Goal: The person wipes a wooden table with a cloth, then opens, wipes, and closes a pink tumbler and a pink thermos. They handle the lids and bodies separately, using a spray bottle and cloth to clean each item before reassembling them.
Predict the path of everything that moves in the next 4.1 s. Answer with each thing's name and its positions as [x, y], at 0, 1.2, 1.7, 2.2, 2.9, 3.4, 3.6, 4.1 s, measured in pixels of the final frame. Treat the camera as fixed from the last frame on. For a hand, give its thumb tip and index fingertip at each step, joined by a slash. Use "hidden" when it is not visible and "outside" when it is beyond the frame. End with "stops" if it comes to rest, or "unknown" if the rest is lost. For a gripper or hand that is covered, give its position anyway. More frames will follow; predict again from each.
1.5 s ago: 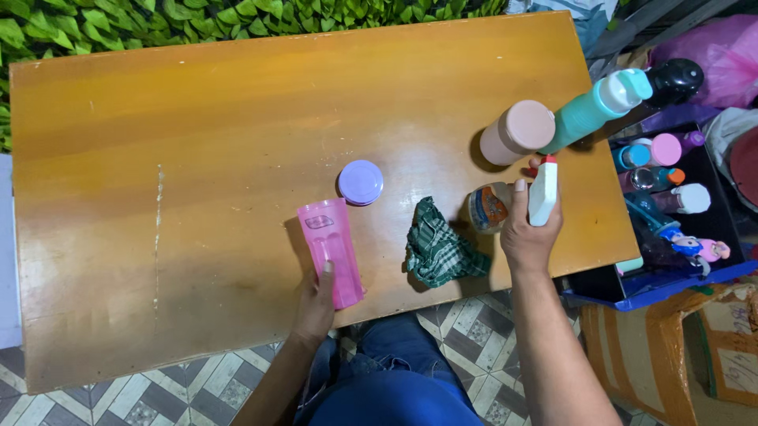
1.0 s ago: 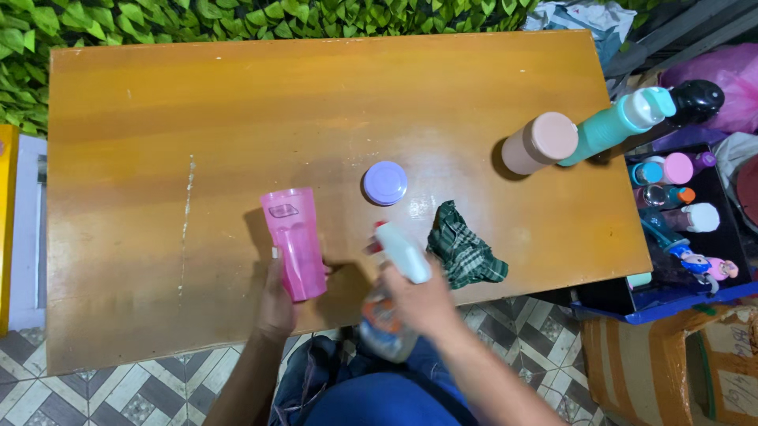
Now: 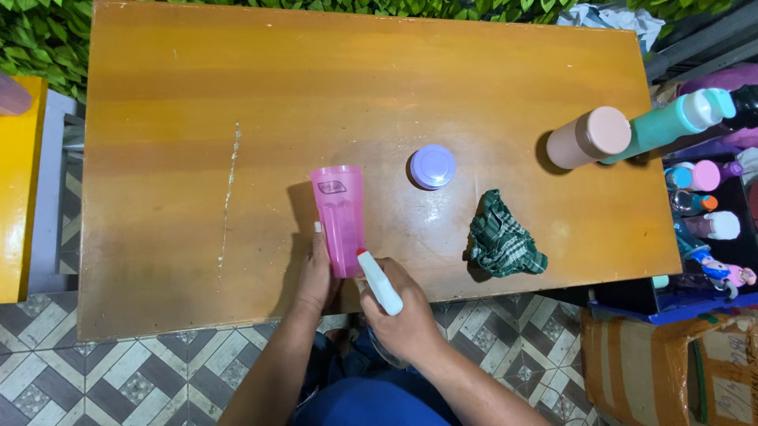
pink translucent tumbler: [340, 220] [335, 225] [337, 227] [337, 237] [355, 226] [350, 228] [349, 248] [334, 233]
spray bottle with white and red trigger: [384, 314] [583, 220] [564, 218] stops
green plaid cloth: [502, 240] [502, 240] [502, 240] [434, 241] [327, 260] [323, 264] [360, 195] [391, 188]
left hand: [313, 226]/[335, 234] [309, 228]/[348, 235] [309, 231]/[348, 235] [310, 240]/[347, 246] [340, 256]/[343, 248] [328, 254]/[334, 243] [324, 244]/[352, 254] [314, 250]/[315, 225]
right hand: [365, 287]/[364, 274] [610, 204]/[629, 178] [557, 267]/[579, 260] [442, 233]/[455, 222] [323, 291]/[313, 258] [324, 290]/[312, 261] [352, 215]/[350, 193] [373, 192]/[381, 180]

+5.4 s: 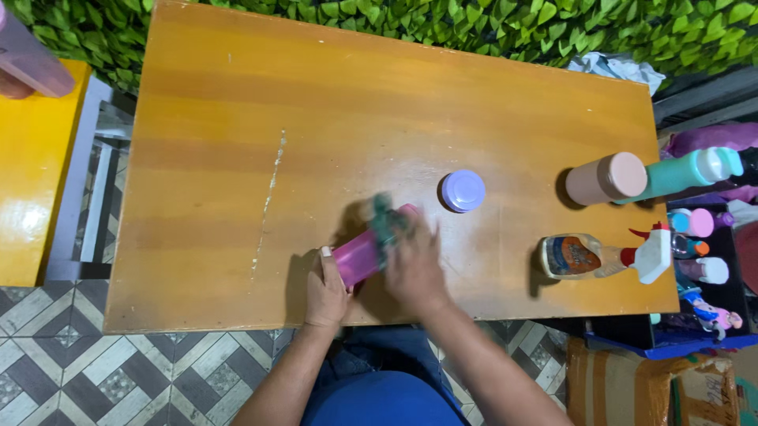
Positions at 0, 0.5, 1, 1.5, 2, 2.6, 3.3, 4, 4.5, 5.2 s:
pink translucent tumbler: [370, 251] [381, 247] [404, 229] [377, 244] [406, 223] [404, 227] [403, 232] [378, 239] [400, 225] [382, 245]
green plaid cloth: [385, 222] [408, 215] [360, 238] [393, 218] [368, 227] [354, 238] [350, 236] [404, 202] [353, 234] [411, 196]
left hand: [328, 250]/[345, 258] [339, 246]/[362, 274] [342, 248]/[351, 247] [340, 246]/[357, 261] [355, 257]/[350, 243] [336, 250]/[348, 254] [343, 250]/[342, 245] [339, 246]/[341, 251] [373, 271]/[349, 241] [375, 275]/[344, 249]
right hand: [388, 248]/[391, 220] [408, 242]/[412, 214] [378, 257]/[378, 223] [401, 240]/[401, 212] [379, 259]/[375, 230] [368, 269]/[366, 242] [362, 264]/[362, 240] [411, 226]/[412, 202] [372, 262]/[366, 234] [422, 225]/[419, 199]

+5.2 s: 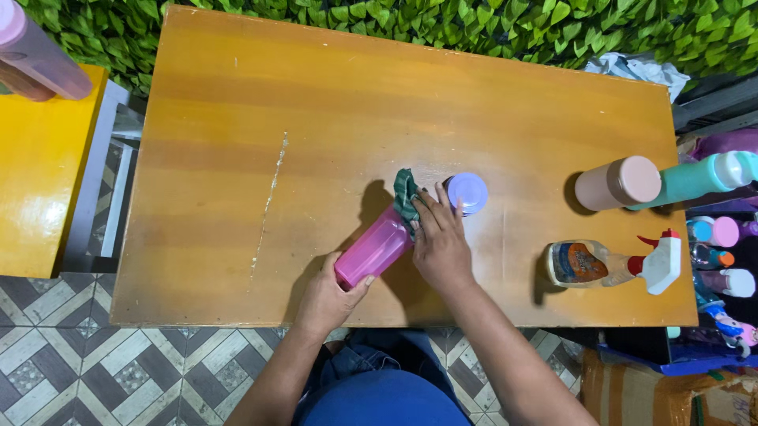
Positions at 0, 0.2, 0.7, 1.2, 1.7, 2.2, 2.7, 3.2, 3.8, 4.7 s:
pink translucent tumbler: [377, 247] [395, 230] [397, 226] [403, 232] [396, 234] [387, 248] [386, 269] [370, 268] [366, 268] [363, 286]
green plaid cloth: [406, 199] [357, 239] [353, 234] [348, 230] [342, 231] [457, 246] [437, 324] [427, 316] [421, 309] [375, 307]
left hand: [370, 277]/[340, 251] [368, 272]/[349, 255] [349, 250]/[352, 257] [351, 256]/[338, 244] [333, 246]/[342, 259] [330, 244]/[351, 272] [331, 239]/[350, 276] [322, 236]/[333, 247] [315, 238]/[335, 262] [335, 231]/[339, 240]
right hand: [416, 228]/[413, 201] [375, 267]/[370, 240] [359, 262]/[361, 237] [359, 258]/[360, 232] [347, 264]/[350, 236] [462, 220]/[459, 216] [418, 297]/[412, 274] [424, 281]/[412, 268] [416, 280]/[406, 266] [373, 342]/[368, 323]

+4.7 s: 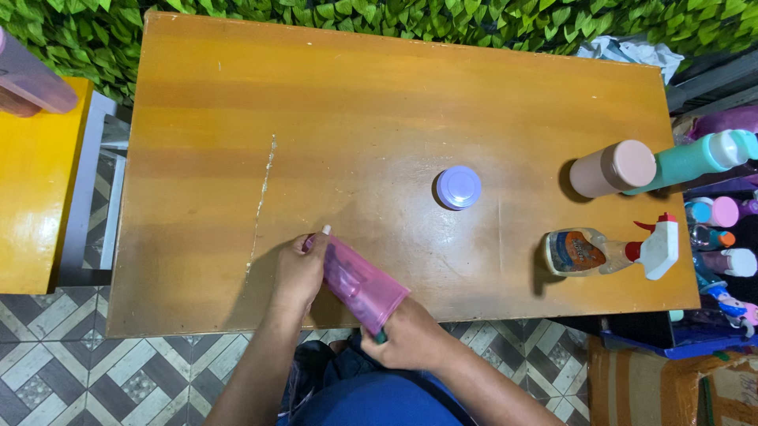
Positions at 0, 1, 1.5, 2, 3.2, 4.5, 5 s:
pink translucent tumbler: [358, 283] [360, 272] [368, 264] [399, 254] [409, 266] [355, 218] [358, 234]
green plaid cloth: [370, 303] [366, 280] [374, 270] [409, 251] hidden [436, 277] [433, 256]
left hand: [326, 229]/[331, 237] [328, 220]/[327, 223] [332, 210]/[330, 215] [359, 203]/[358, 207] [366, 219]/[368, 232] [393, 231]/[378, 223] [413, 239]/[377, 226]
right hand: [369, 338]/[363, 319] [366, 329]/[347, 280] [377, 309]/[358, 283] [426, 288]/[391, 248] [444, 295]/[418, 269] [442, 239]/[422, 240] [423, 214]/[411, 234]

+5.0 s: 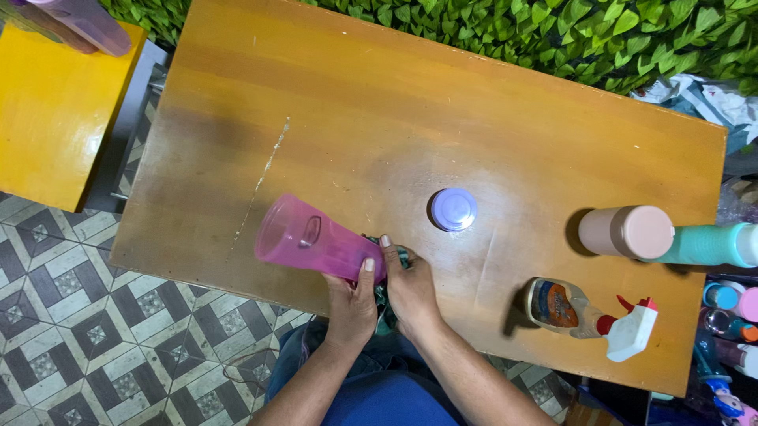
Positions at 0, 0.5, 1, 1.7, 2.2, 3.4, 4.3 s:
pink translucent tumbler: [319, 244] [340, 238] [375, 249] [369, 278] [359, 282] [366, 280] [369, 279]
green plaid cloth: [385, 284] [402, 281] [453, 236] [427, 289] [405, 297] [407, 337] [431, 274]
left hand: [370, 262]/[343, 239] [369, 268]/[354, 248] [377, 296]/[357, 264] [354, 310]/[342, 249] [312, 248]/[314, 254] [330, 243]/[318, 229] [344, 252]/[344, 271]
right hand: [386, 241]/[371, 257] [406, 269]/[400, 268] [469, 230]/[464, 221] [403, 284]/[392, 270] [378, 300]/[374, 295] [380, 325]/[373, 283] [415, 256]/[410, 264]

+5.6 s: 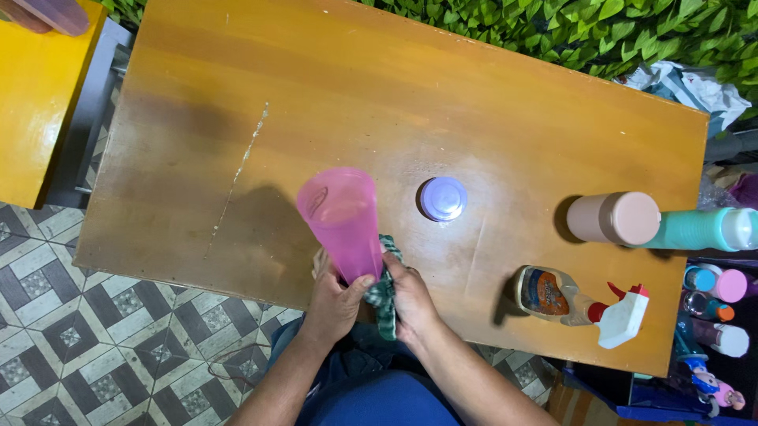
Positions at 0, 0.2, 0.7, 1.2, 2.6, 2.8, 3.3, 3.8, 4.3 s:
pink translucent tumbler: [346, 227] [313, 193] [315, 138] [271, 125] [278, 123] stops
green plaid cloth: [384, 290] [390, 269] [412, 263] [410, 258] [406, 289] [388, 292] [329, 281] [321, 303] [333, 286]
round lavender lid: [442, 199] [442, 199] [442, 199] [442, 199] [372, 244] [320, 257] [329, 267] [318, 284] [335, 276]
left hand: [378, 277]/[363, 243] [345, 239]/[326, 218] [337, 183]/[306, 158] [315, 157]/[273, 135] [369, 268]/[360, 222] [291, 246]/[329, 243] [309, 262]/[340, 252] [317, 260]/[343, 282] [321, 264]/[351, 269]
right hand: [385, 246]/[365, 253] [410, 249]/[398, 257] [425, 275]/[433, 269] [425, 268]/[441, 256] [427, 282]/[439, 268] [409, 296]/[418, 277] [314, 306]/[330, 269] [321, 356]/[304, 324] [332, 334]/[331, 287]

